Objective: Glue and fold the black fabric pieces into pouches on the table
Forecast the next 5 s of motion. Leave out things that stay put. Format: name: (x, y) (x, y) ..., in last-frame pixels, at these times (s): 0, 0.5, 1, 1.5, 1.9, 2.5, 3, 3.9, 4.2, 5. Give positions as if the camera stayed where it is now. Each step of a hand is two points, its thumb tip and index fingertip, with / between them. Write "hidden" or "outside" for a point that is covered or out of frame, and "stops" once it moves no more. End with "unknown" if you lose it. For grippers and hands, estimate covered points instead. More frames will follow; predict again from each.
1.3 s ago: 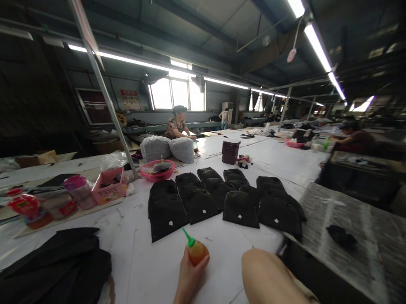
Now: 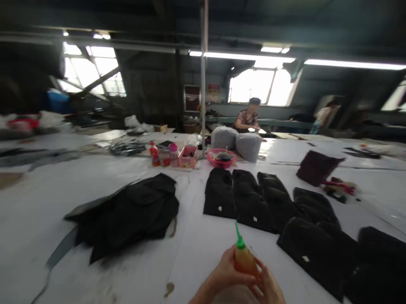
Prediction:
glue bottle with green nozzle: (245, 260) (256, 284) (257, 285) (259, 287) (266, 292) outside outside outside outside outside
black fabric piece with white sticker: hidden hidden (144, 210) (167, 206) (213, 303) outside (214, 302) outside outside (228, 300)
left hand: (259, 290)/(250, 260) (216, 259)/(214, 243) (156, 200)/(153, 194) (168, 217)/(171, 214) outside outside/(221, 282) (208, 265)/(209, 258) (214, 262)/(214, 266) (216, 257)/(216, 262) (235, 252)/(231, 253)

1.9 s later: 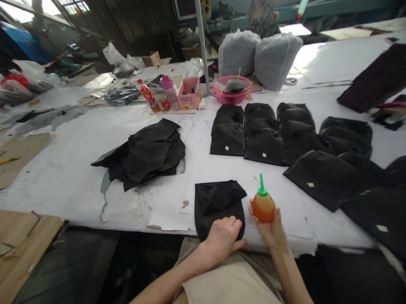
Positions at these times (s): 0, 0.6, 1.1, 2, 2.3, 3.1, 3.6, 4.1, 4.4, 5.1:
glue bottle with green nozzle: (263, 207) (245, 217) (249, 220) (252, 224) (264, 228) (299, 236) (289, 217) (283, 195) (280, 191) (277, 188)
black fabric piece with white sticker: (219, 209) (218, 211) (220, 209) (220, 213) (224, 212) (233, 209) (234, 205) (231, 198) stops
left hand: (240, 238)/(236, 231) (228, 221)/(226, 199) (215, 189)/(216, 185) (221, 187)/(221, 189) (221, 185)/(221, 188) (240, 180)/(236, 181) (243, 190)/(241, 182) (246, 205)/(244, 182) stops
right hand: (277, 205)/(261, 197) (256, 212)/(241, 206) (260, 215)/(245, 209) (264, 222)/(248, 214) (282, 227)/(262, 218) (312, 240)/(296, 224) (288, 215)/(292, 208) (273, 196)/(292, 187) (270, 191)/(287, 181) (268, 190)/(281, 178)

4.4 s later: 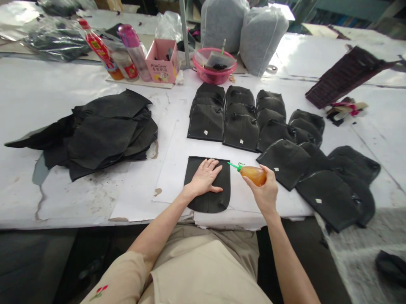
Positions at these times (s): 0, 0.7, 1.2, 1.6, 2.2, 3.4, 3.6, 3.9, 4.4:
glue bottle with green nozzle: (252, 175) (251, 173) (251, 177) (252, 184) (254, 197) (257, 216) (257, 219) (257, 226) (255, 225)
left hand: (221, 190)/(221, 167) (221, 190)/(221, 168) (221, 190)/(222, 168) (221, 190)/(221, 167) (221, 190)/(221, 167) (222, 208)/(222, 182) (222, 208)/(222, 181) (221, 206)/(224, 182) (217, 204)/(224, 183)
right hand: (244, 176)/(260, 166) (243, 175)/(255, 163) (243, 180)/(256, 167) (243, 186)/(257, 173) (246, 199)/(259, 185) (248, 217)/(262, 203) (249, 222)/(263, 207) (249, 228)/(263, 214) (248, 229)/(261, 214)

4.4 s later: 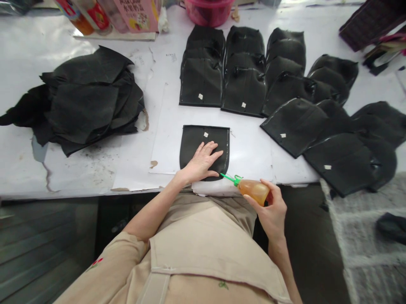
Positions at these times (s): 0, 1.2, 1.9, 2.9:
glue bottle with green nozzle: (253, 192) (262, 191) (259, 190) (252, 194)
black fabric piece with white sticker: (205, 152) (211, 145) stops
left hand: (216, 174)/(222, 153) (227, 161)/(227, 142) stops
right hand: (246, 195)/(261, 182) (252, 192)/(271, 183) (248, 191)/(270, 184) (242, 194)/(261, 186)

